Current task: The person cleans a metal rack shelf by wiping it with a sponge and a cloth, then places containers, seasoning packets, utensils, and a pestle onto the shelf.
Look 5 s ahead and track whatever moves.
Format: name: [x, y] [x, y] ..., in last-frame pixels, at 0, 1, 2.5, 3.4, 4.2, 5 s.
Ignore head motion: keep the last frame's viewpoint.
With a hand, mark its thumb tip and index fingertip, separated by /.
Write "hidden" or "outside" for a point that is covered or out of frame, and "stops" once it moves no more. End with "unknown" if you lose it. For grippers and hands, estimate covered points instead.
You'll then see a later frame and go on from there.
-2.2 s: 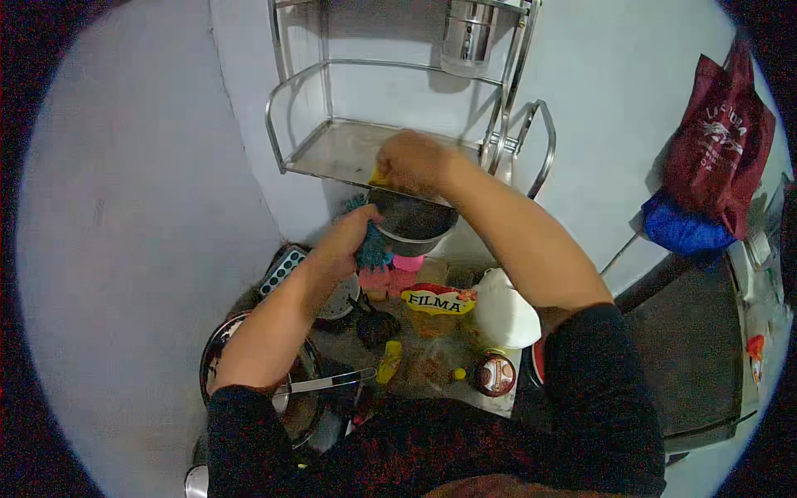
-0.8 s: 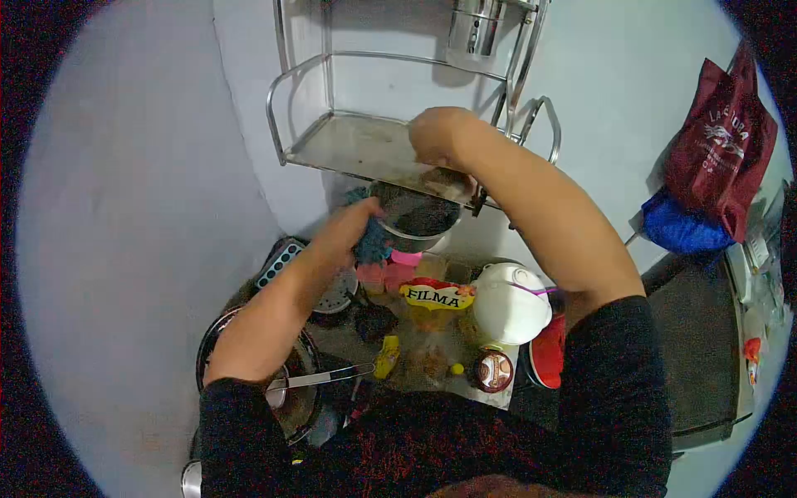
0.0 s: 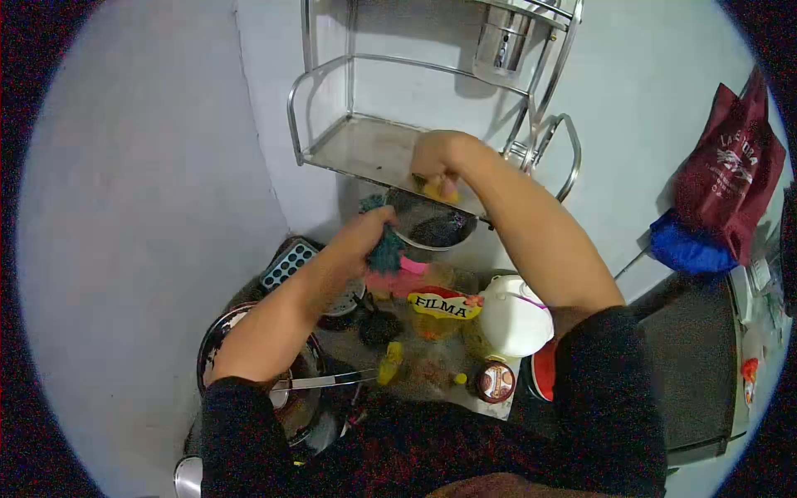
yellow sponge: [438, 190] [349, 157] [365, 225] [565, 388] [523, 419] [508, 416]
blue chenille cloth: [382, 243] [344, 238] [339, 274] [505, 370] [504, 377] [493, 378]
small metal pot: [430, 222] [384, 213] [379, 252] [570, 367] [535, 407] [521, 406]
left hand: [397, 221]/[399, 227] [352, 217]/[356, 224] [348, 248]/[349, 254] [525, 357]/[520, 355] [513, 374]/[506, 375] [493, 374]/[485, 362]
right hand: [433, 179]/[441, 182] [365, 153]/[358, 155] [388, 216]/[373, 206] [571, 385]/[571, 361] [527, 425]/[535, 416] [513, 420]/[523, 413]

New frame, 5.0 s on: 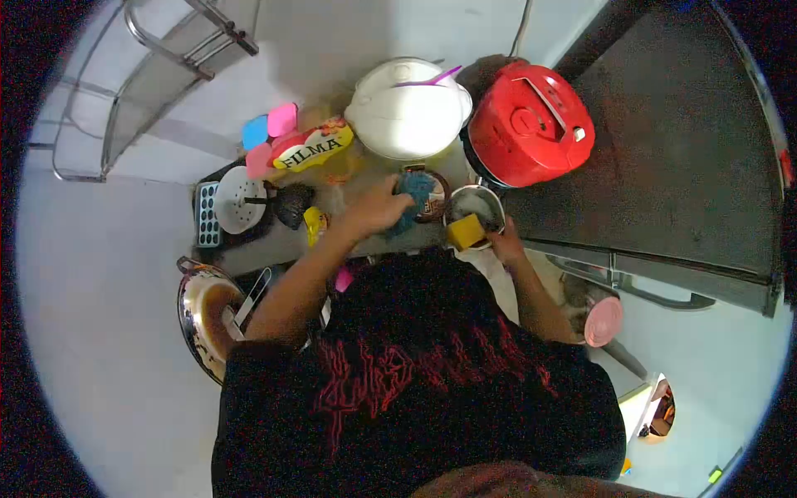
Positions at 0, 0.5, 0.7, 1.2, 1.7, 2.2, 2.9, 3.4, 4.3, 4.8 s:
yellow sponge: [466, 232] [450, 224] stops
blue chenille cloth: [411, 199] [375, 181] [330, 156] [78, 126] [118, 135] [113, 127] [129, 84] [189, 21] [197, 18] [177, 33]
small metal pot: [474, 214] [455, 205] stops
left hand: [403, 197]/[393, 184] [372, 180]/[368, 164] [325, 161]/[315, 137] [71, 146]/[64, 141] [109, 160]/[107, 151] [114, 125]/[108, 131] [134, 91]/[128, 96] [181, 31]/[185, 22] [197, 30]/[194, 18] [124, 92]/[119, 96]
right hand: [484, 230]/[496, 214] [475, 225]/[481, 211] [487, 211]/[494, 202] [477, 182]/[482, 168] [466, 195]/[468, 189] [465, 189]/[464, 184] [486, 203]/[483, 197] [483, 200]/[481, 193] [452, 195]/[450, 186] [471, 209]/[469, 197]

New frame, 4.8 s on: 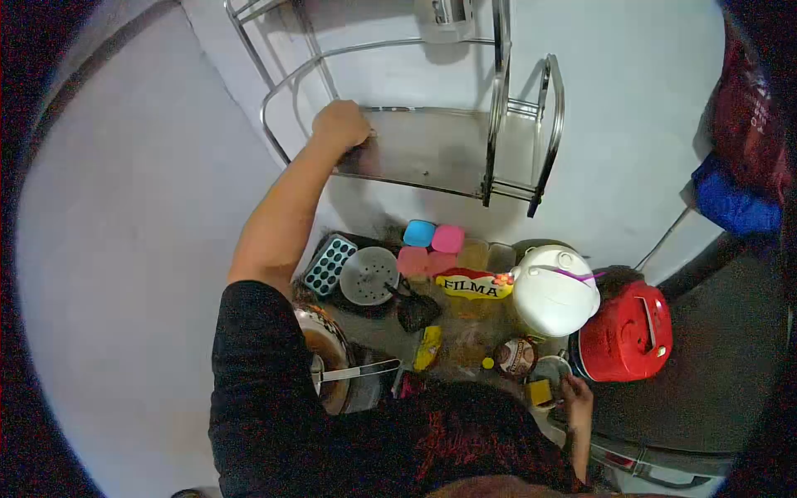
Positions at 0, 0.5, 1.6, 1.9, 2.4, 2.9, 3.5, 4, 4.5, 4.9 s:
blue chenille cloth: [440, 120] [416, 115] [465, 113] [493, 129] [443, 179] [362, 150] [327, 146] [325, 156] [323, 141] [299, 189]
left hand: [366, 123]/[354, 119] [412, 117]/[402, 113] [457, 125]/[453, 108] [474, 131]/[489, 118] [438, 184]/[446, 173] [361, 145]/[366, 131] [317, 149]/[316, 146] [304, 165]/[305, 156] [292, 117]/[294, 124] [273, 168]/[290, 170]
right hand: [564, 387]/[566, 378] [564, 379]/[567, 371] [560, 396]/[562, 388] [551, 395]/[554, 387] [548, 372]/[549, 364] [559, 381]/[558, 375] stops

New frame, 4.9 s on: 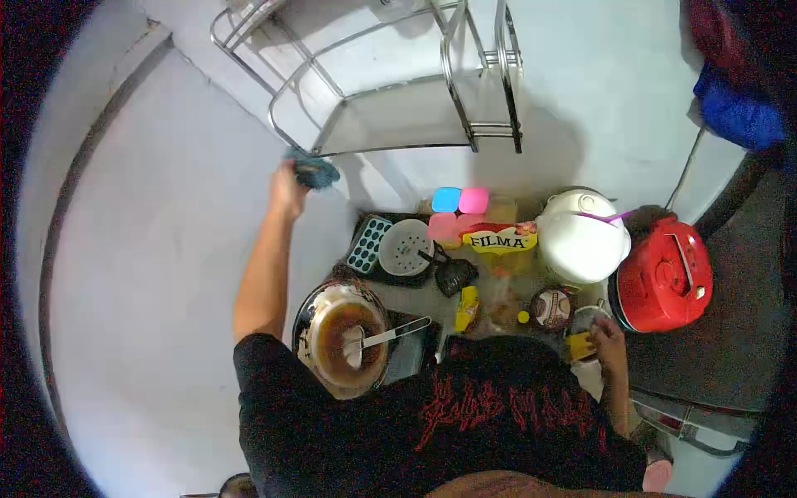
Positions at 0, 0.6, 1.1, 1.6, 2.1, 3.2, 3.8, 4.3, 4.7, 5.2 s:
blue chenille cloth: [314, 172] [455, 160] [315, 125] [425, 117] [426, 128] [442, 124] [395, 121] [430, 115] [442, 114] [468, 76]
left hand: [289, 160]/[305, 158] [445, 150]/[438, 156] [311, 95]/[315, 104] [426, 131]/[416, 130] [450, 144]/[458, 131] [451, 135]/[449, 131] [595, 298]/[620, 292] [424, 125]/[425, 117] [450, 131]/[454, 122] [460, 87]/[470, 85]
right hand: [597, 325]/[595, 320] [579, 320]/[581, 310] [600, 328]/[599, 320] [597, 330]/[597, 323] [603, 331]/[603, 322] [607, 332]/[608, 324] [602, 323]/[600, 316] [601, 336]/[601, 325] [603, 331]/[604, 321] [594, 326]/[596, 315]

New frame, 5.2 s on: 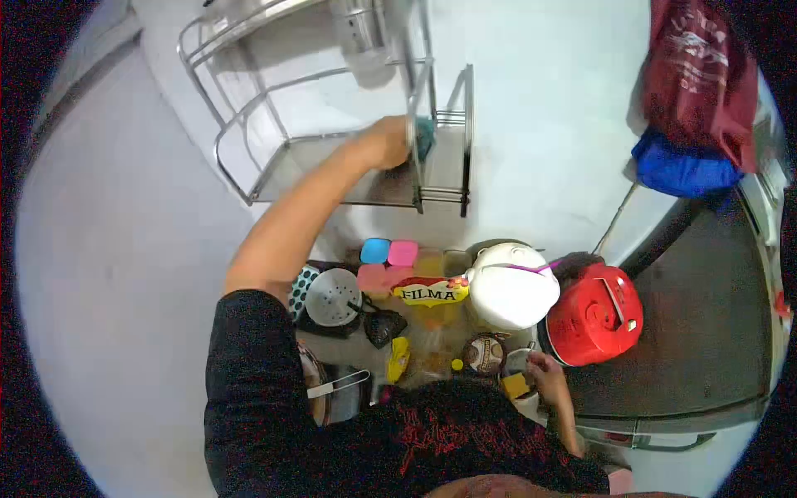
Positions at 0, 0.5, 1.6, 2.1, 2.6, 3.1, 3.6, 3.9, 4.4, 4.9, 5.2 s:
blue chenille cloth: [421, 137] [380, 190] [495, 286] [617, 334] [630, 410] [609, 401] [537, 340] [465, 359] [396, 369] [431, 354] [484, 344]
clear plastic tray: [446, 159] [446, 159] [548, 283] [592, 358] [652, 358] [620, 377] [576, 359] [533, 199] [454, 163] [446, 167] [446, 167]
left hand: [409, 146]/[419, 143] [358, 180]/[363, 172] [493, 273]/[471, 244] [596, 314]/[605, 299] [588, 409]/[601, 403] [595, 355]/[600, 354] [500, 327]/[502, 301] [430, 352]/[430, 311] [376, 370]/[373, 336] [407, 354]/[404, 333] [461, 342]/[460, 323]
right hand: [529, 367]/[530, 357] [522, 330]/[520, 315] [563, 274]/[556, 273] [599, 339]/[598, 336] [641, 362]/[641, 361] [626, 371]/[625, 374] [587, 345]/[589, 341] [562, 187]/[557, 185] [476, 151]/[472, 155] [512, 178]/[517, 181] [507, 341]/[498, 323]

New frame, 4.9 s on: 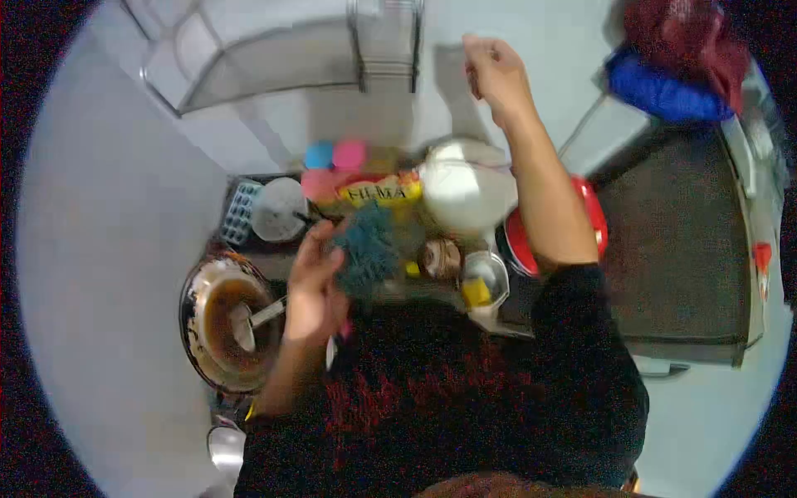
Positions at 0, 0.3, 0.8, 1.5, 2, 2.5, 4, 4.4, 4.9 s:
blue chenille cloth: [366, 249] [422, 240] [476, 243] [398, 259] [395, 261] [392, 266] [336, 256] [333, 242] [342, 240]
yellow tub with brown lid: [440, 259] [440, 259] [440, 259] [442, 259] [442, 258] [436, 262] [455, 239] [506, 136] [464, 14]
left hand: [341, 254]/[337, 230] [405, 237]/[404, 215] [436, 237]/[432, 227] [396, 258]/[389, 241] [391, 263]/[385, 247] [389, 263]/[381, 250] [326, 256]/[325, 246] [327, 239]/[328, 229] [334, 240]/[332, 224]
right hand: [466, 54]/[472, 60] [461, 237]/[450, 217] [475, 260]/[476, 240] [457, 255]/[458, 246] [451, 253]/[451, 239] [448, 258]/[446, 251] [479, 240]/[471, 234] [563, 146]/[556, 134] outside/[511, 5]

